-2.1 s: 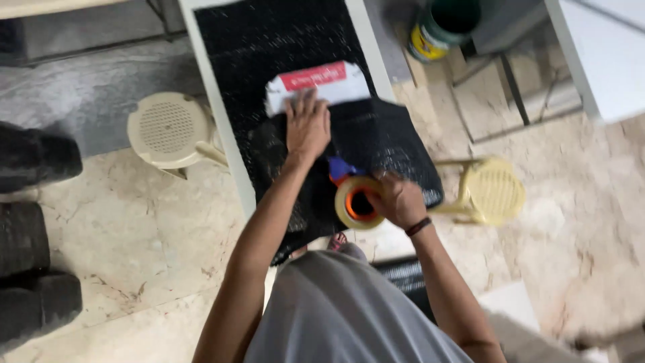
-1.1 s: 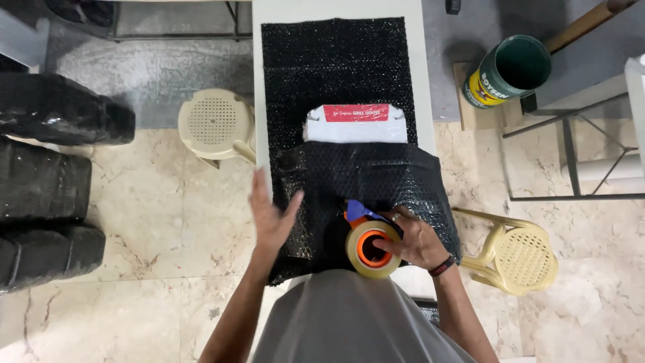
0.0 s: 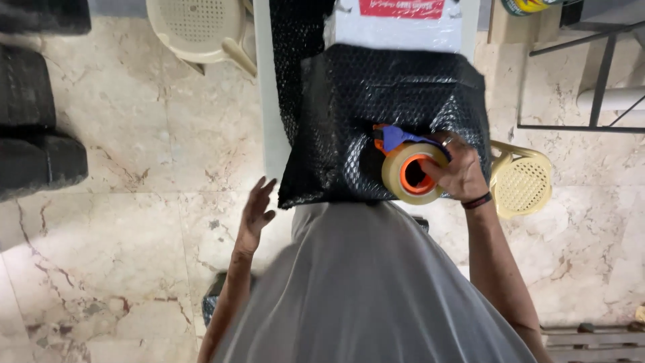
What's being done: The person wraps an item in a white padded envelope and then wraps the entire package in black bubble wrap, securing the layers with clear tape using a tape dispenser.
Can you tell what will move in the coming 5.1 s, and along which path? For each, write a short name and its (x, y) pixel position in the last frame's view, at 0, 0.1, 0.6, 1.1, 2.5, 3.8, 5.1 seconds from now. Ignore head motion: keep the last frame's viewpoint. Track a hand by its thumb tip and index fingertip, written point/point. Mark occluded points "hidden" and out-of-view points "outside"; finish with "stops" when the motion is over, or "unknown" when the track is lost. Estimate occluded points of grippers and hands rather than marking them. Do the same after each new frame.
black bubble wrap sheet: (373, 106) (374, 107) (371, 100) (375, 93) (368, 87) (368, 94) (379, 93)
left hand: (279, 210)/(265, 177) (299, 219)/(280, 186) (293, 214)/(263, 181) (288, 214)/(276, 186) outside (271, 9)/outside (320, 60)/(335, 53)
right hand: (423, 159)/(424, 142) (423, 158)/(428, 141) (423, 160)/(432, 148) (426, 161)/(429, 136) (411, 26)/(411, 4) outside (460, 58)/(458, 61)

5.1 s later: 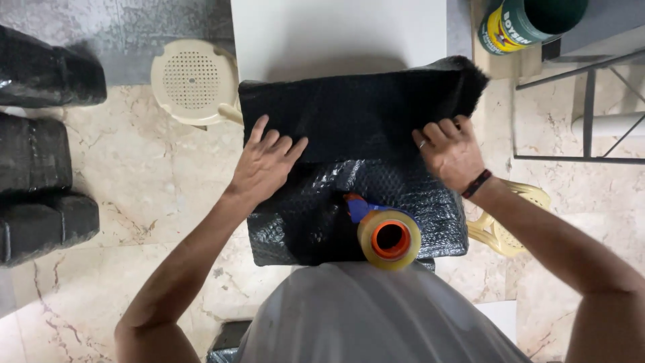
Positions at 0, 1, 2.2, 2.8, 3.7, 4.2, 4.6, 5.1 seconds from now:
black bubble wrap sheet: (355, 161) (353, 167) (346, 173) (344, 172) (354, 169) (355, 169) (343, 173) (350, 171)
left hand: (290, 148)/(304, 140) (331, 146)/(326, 156) (222, 154)/(248, 152) (273, 153)/(265, 150) (333, 193)/(350, 173) (274, 138)/(278, 140) (285, 166)/(266, 143) (275, 157)/(264, 154)
right hand: (419, 136)/(418, 137) (406, 153)/(399, 141) (357, 157)/(347, 142) (357, 161)/(347, 148) stops

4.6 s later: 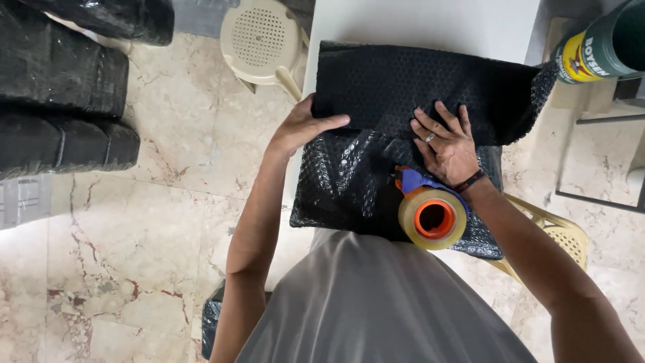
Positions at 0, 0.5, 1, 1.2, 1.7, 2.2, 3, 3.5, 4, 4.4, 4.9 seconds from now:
black bubble wrap sheet: (401, 141) (407, 142) (411, 142) (412, 146) (419, 139) (414, 138) (413, 139) (413, 138) (411, 140) (406, 141) (403, 142)
left hand: (349, 118)/(332, 96) (337, 111)/(326, 107) (339, 108)/(329, 103) (340, 113)/(323, 83) (393, 159)/(411, 143) (417, 154)/(422, 141) (395, 125)/(387, 131) (367, 116)/(365, 122) (335, 118)/(339, 123) (303, 93)/(318, 103) (336, 106)/(326, 108)
right hand: (416, 139)/(411, 122) (415, 138)/(411, 122) (416, 138)/(412, 122) (416, 139)/(413, 124) (422, 132)/(418, 115) (429, 126)/(424, 110) (434, 124)/(432, 108) (425, 125)/(421, 120) (418, 128)/(416, 123) (417, 137)/(410, 125) (434, 134)/(419, 123)

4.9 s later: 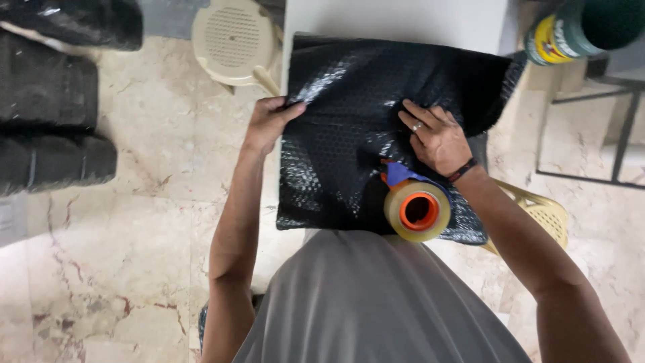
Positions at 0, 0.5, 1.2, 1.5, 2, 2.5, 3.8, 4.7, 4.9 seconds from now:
black bubble wrap sheet: (383, 136) (392, 137) (406, 142) (414, 142) (413, 138) (418, 139) (407, 136) (390, 137) (390, 139)
left hand: (313, 104)/(304, 107) (311, 110)/(297, 84) (385, 125)/(432, 114) (386, 123)/(433, 117) (380, 125)/(431, 116) (384, 125)/(434, 115) (388, 130)/(430, 120) (394, 135)/(420, 117) (390, 135)/(411, 121)
right hand: (412, 127)/(397, 116) (434, 131)/(422, 121) (534, 124)/(512, 119) (526, 51)/(548, 48) (554, 69)/(534, 72) (548, 93)/(543, 98) (456, 205)/(474, 156) (416, 192)/(413, 167) (416, 189)/(413, 163)

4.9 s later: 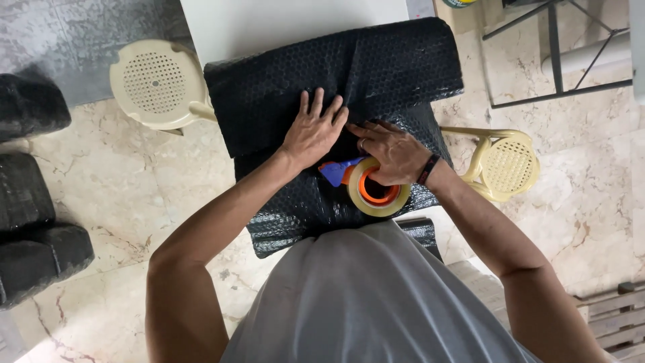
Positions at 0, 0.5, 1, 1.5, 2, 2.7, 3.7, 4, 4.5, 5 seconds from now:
tape dispenser with clear tape roll: (373, 185) (372, 178) (405, 134) (380, 128) (352, 137) (357, 184) (431, 195) (415, 222) (399, 231) (382, 215)
left hand: (331, 128)/(345, 108) (330, 131)/(346, 114) (337, 139)/(345, 123) (336, 146)/(342, 124) (323, 145)/(330, 131) (343, 146)/(339, 130) (333, 144)/(348, 125) (357, 186)/(375, 174) (370, 192)/(373, 191) (332, 125)/(336, 122)
right hand: (372, 172)/(361, 148) (370, 168)/(365, 148) (405, 140)/(392, 115) (386, 116)/(387, 105) (340, 129)/(359, 114) (340, 170)/(360, 163) (405, 179)/(410, 185) (409, 230)/(412, 201) (394, 251)/(401, 219) (376, 231)/(387, 195)

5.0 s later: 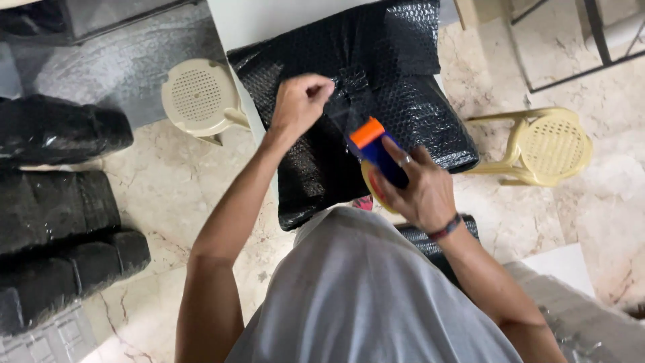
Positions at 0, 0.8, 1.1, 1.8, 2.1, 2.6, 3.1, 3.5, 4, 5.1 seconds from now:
tape dispenser with clear tape roll: (383, 161) (336, 147) (333, 150) (347, 112) (432, 163) (413, 172) (442, 184) (433, 130) (416, 108) (546, 96)
left hand: (333, 88)/(337, 86) (303, 112)/(322, 92) (306, 111)/(320, 95) (325, 104)/(328, 94) (336, 108)/(335, 86) (378, 139)/(389, 142) (402, 154)/(404, 156) (393, 70)/(393, 70) (379, 56)/(361, 15) (405, 107)/(407, 78)
right hand: (379, 178)/(386, 141) (325, 126)/(340, 115) (323, 131)/(336, 117) (319, 108)/(347, 110) (401, 143)/(418, 154) (413, 199)/(417, 160) (440, 207)/(447, 172) (426, 151)/(437, 115) (407, 109)/(420, 93) (522, 86)/(534, 97)

